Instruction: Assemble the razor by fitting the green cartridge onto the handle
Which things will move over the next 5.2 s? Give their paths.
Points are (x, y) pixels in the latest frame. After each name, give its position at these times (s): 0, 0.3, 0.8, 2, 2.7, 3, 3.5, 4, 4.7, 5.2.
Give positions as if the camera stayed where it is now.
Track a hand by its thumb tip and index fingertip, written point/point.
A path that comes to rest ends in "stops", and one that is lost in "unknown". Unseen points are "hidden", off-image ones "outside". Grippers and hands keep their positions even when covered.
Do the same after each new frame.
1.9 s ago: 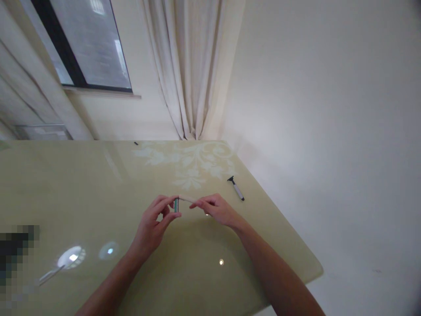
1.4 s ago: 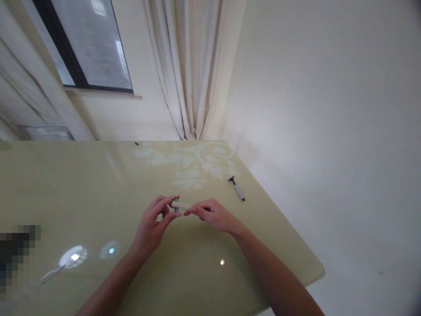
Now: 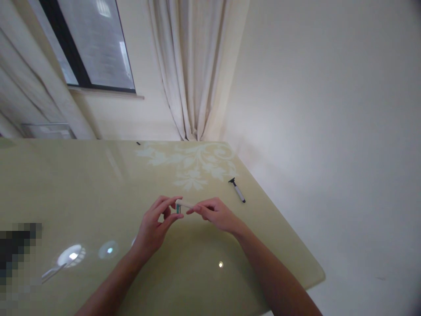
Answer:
green razor cartridge: (178, 208) (177, 205) (176, 205) (176, 204) (174, 202) (175, 203) (177, 203) (180, 208) (202, 195) (214, 186)
white toothbrush: (192, 206) (187, 212) (193, 206) (190, 210) (189, 210) (186, 212) (218, 187) (228, 180) (225, 178) (234, 177)
left hand: (180, 210)/(181, 198) (180, 210)/(181, 198) (178, 208)/(179, 196) (177, 208)/(179, 196) (176, 207)/(178, 196) (176, 207)/(178, 196) (178, 207)/(180, 197) (183, 214)/(184, 205) (203, 200)/(202, 194) (218, 191)/(213, 184)
right hand: (195, 205)/(188, 212) (193, 208)/(187, 215) (194, 207)/(188, 214) (194, 208)/(188, 216) (193, 209)/(187, 216) (191, 210)/(185, 218) (210, 189)/(213, 195) (226, 187)/(226, 187) (224, 186)/(224, 185) (230, 180)/(229, 184)

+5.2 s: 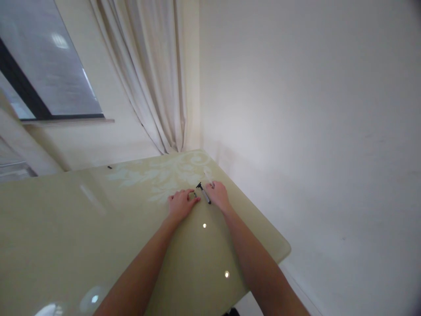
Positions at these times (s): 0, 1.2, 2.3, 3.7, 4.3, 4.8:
green razor cartridge: (195, 194) (193, 197) (131, 217) (124, 220) stops
white toothbrush: (211, 181) (215, 187) (218, 191) (216, 189) (161, 206) (159, 210)
silver and black razor handle: (205, 195) (205, 195) (202, 195) (141, 217) stops
green razor cartridge: (199, 184) (199, 184) (197, 187) (137, 204) stops
left hand: (198, 197)/(194, 192) (197, 198)/(193, 195) (135, 218)/(133, 214) (128, 218)/(128, 212) (128, 219)/(128, 215) (127, 220)/(129, 216)
right hand: (209, 184)/(209, 188) (220, 190)/(217, 189) (205, 193)/(203, 190) (216, 191)/(212, 189) (161, 212)/(161, 206) unknown

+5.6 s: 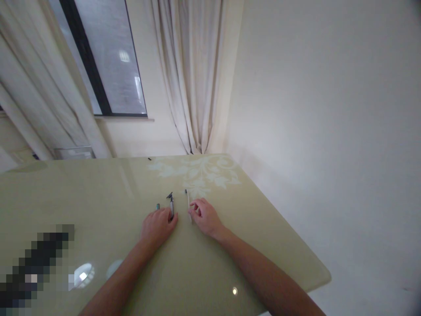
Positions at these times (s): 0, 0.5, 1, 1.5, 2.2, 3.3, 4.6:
green razor cartridge: (158, 207) (158, 207) (158, 207) (158, 207) (158, 207) (159, 207) (179, 204)
silver and black razor handle: (172, 207) (197, 208) (198, 213) (200, 215) (236, 190) (222, 195) (206, 201)
green razor cartridge: (169, 195) (197, 190) (186, 210) (188, 214) (219, 194) hidden (223, 193)
left hand: (176, 211)/(170, 219) (195, 222)/(190, 227) (187, 217)/(188, 204) (190, 221)/(191, 210) (221, 199)/(220, 193) (161, 209)/(159, 206) (180, 211)/(178, 202)
right hand: (191, 206)/(191, 203) (195, 202)/(190, 209) (196, 211)/(193, 225) (195, 214)/(200, 227) (237, 178)/(230, 188) (221, 185)/(218, 197) (202, 197)/(201, 211)

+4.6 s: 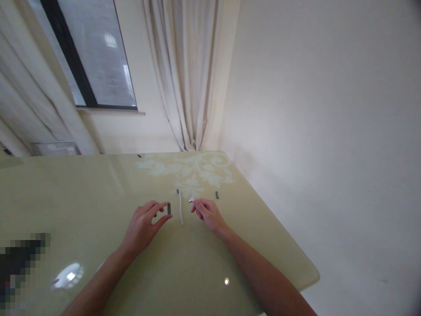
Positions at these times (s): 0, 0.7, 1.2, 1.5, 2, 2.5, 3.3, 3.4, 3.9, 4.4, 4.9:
green razor cartridge: (169, 209) (177, 215) (181, 220) (180, 221) (183, 223) (179, 218) (173, 211) (175, 213) (177, 217) stops
silver and black razor handle: (199, 204) (194, 211) (193, 216) (192, 217) (192, 217) (193, 227) (192, 214) (191, 216) stops
left hand: (171, 215)/(169, 205) (179, 221)/(177, 210) (180, 229)/(180, 214) (182, 228)/(180, 214) (184, 232)/(183, 216) (181, 222)/(183, 233) (173, 218)/(175, 205) (175, 220)/(177, 206) (177, 223)/(181, 209) stops
right hand: (194, 200)/(193, 213) (189, 209)/(186, 222) (180, 222)/(183, 226) (180, 221)/(182, 226) (184, 222)/(180, 225) (184, 233)/(181, 227) (189, 211)/(184, 224) (188, 211)/(184, 226) (186, 217)/(180, 228) (184, 219)/(187, 234) (185, 216)/(188, 233)

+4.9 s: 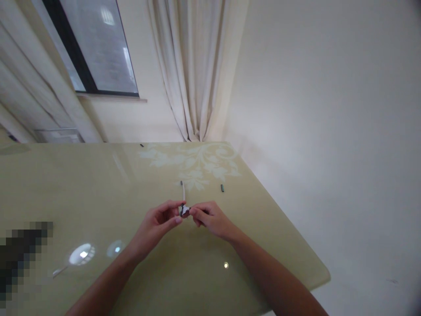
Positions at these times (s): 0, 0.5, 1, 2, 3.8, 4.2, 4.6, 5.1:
green razor cartridge: (181, 211) (181, 209) (181, 205) (182, 206) (230, 182) stops
white toothbrush: (184, 196) (184, 196) (184, 196) (184, 196) (242, 177) (223, 188) (198, 202) (203, 204)
silver and black razor handle: (194, 211) (195, 209) (194, 207) (194, 208) (235, 193) stops
green razor cartridge: (222, 188) (222, 188) (222, 188) (222, 188) (218, 184) (194, 203) (187, 206) (195, 215)
left hand: (182, 217)/(185, 205) (184, 213)/(185, 202) (185, 210)/(184, 198) (184, 211)/(184, 198) (217, 188)/(216, 183) (194, 205)/(194, 198) (190, 211)/(188, 200) (194, 215)/(194, 205)
right hand: (189, 209)/(192, 225) (188, 209)/(189, 219) (185, 206)/(188, 215) (186, 208)/(187, 210) (238, 172)/(233, 185) unknown

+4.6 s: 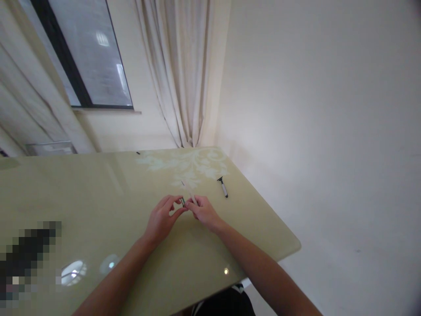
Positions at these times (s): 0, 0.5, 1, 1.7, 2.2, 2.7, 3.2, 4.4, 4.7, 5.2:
white toothbrush: (191, 195) (196, 195) (195, 199) (188, 199) (186, 202) (187, 202) (188, 199) (189, 198) (188, 200) (189, 202)
green razor cartridge: (183, 202) (190, 208) (176, 199) (174, 198) (173, 198) (173, 197) (172, 197) (175, 199) stops
left hand: (185, 206)/(183, 198) (189, 209)/(189, 201) (179, 202)/(174, 196) (176, 202)/(173, 194) (175, 201)/(172, 193) (175, 201)/(172, 193) (174, 200)/(171, 192) (177, 202)/(174, 194) stops
right hand: (185, 203)/(187, 208) (187, 202)/(190, 205) (193, 197)/(188, 207) (190, 200)/(186, 209) (190, 200)/(187, 210) (190, 200)/(200, 212) stops

